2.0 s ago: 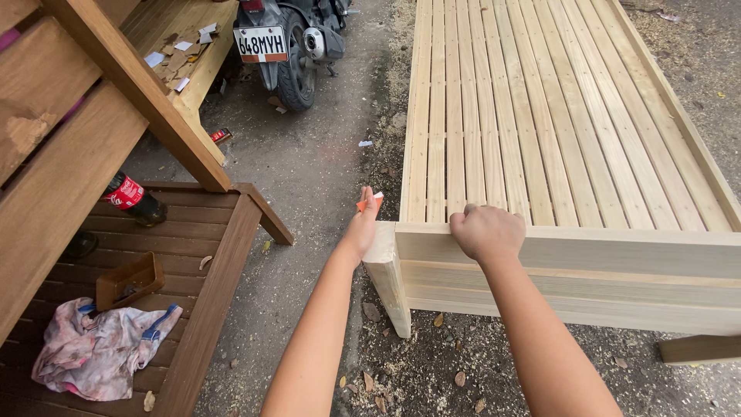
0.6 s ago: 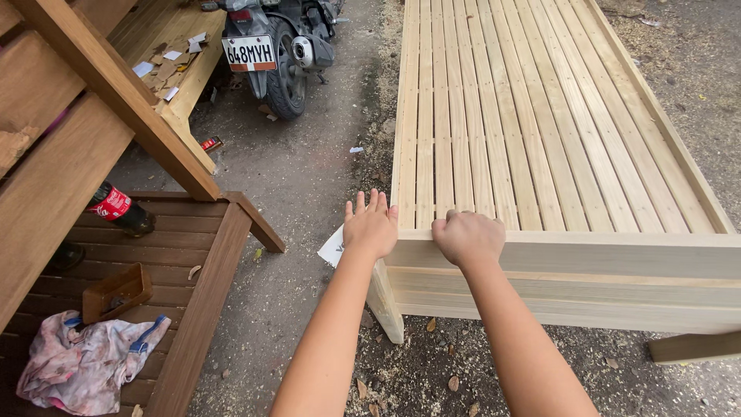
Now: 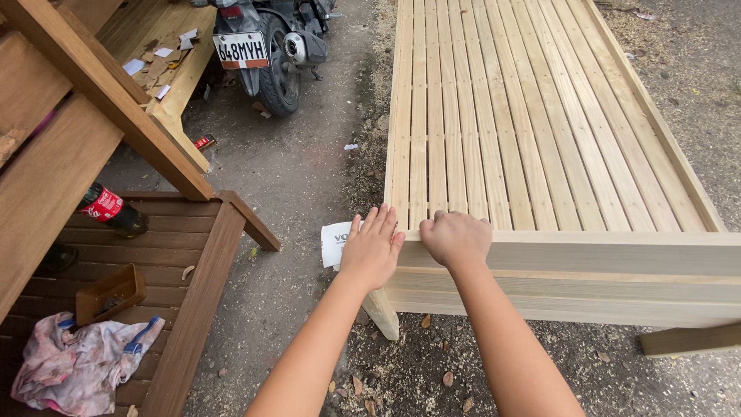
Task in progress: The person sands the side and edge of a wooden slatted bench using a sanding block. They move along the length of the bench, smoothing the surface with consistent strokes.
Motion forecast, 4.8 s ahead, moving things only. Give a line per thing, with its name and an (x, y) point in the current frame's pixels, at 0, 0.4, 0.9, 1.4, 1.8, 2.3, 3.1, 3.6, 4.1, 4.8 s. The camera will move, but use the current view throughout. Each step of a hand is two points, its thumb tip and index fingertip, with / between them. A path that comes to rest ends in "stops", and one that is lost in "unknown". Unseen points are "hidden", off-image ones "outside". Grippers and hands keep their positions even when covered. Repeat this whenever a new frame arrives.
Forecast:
orange sandpaper sheet with white backing: (340, 243) (344, 243) (356, 243) (463, 325) (436, 309) hidden hidden (379, 272) (377, 279) (374, 271)
left hand: (400, 228)/(390, 208) (406, 232)/(394, 206) (423, 236)/(412, 211) (459, 281)/(461, 283) (378, 273)/(369, 257) (352, 257)/(357, 234) (360, 254)/(366, 231) (361, 254)/(367, 231) (360, 254)/(365, 230) (361, 249)/(362, 221)
right hand: (433, 222)/(440, 234) (432, 222)/(438, 233) (427, 226)/(435, 210) (485, 315)/(455, 292) (439, 293)/(436, 272) (370, 286)/(378, 258) (377, 279)/(380, 253) stops

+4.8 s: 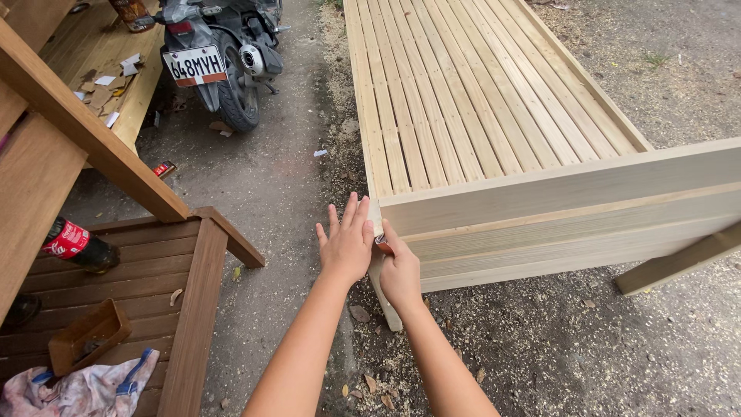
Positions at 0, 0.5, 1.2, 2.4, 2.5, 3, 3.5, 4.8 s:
orange sandpaper sheet with white backing: (383, 244) (382, 232) hidden (383, 239) hidden hidden hidden (387, 275)
right hand: (389, 254)/(383, 223) (377, 238)/(382, 214) (387, 246)/(386, 228) (386, 257)/(383, 229) (385, 253)/(384, 223) (385, 264)/(385, 230) (384, 258)/(382, 231) (375, 265)/(389, 236)

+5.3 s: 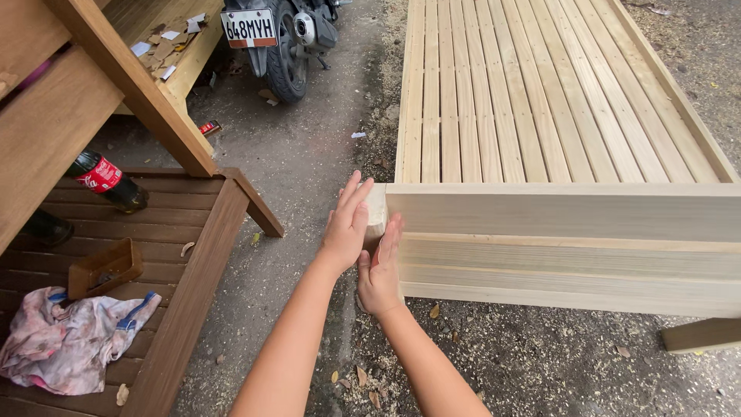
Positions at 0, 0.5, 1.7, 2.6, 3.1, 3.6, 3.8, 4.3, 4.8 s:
orange sandpaper sheet with white backing: hidden hidden (388, 245) (387, 238) (382, 254) (386, 270) (386, 241) (383, 243) (474, 265)
right hand: (362, 249)/(395, 215) (367, 248)/(389, 215) (377, 247)/(389, 234) (375, 244)/(382, 225) (373, 250)/(395, 223) (375, 261)/(388, 234) (373, 246)/(392, 224) (374, 248)/(396, 221) (461, 277)/(478, 249)

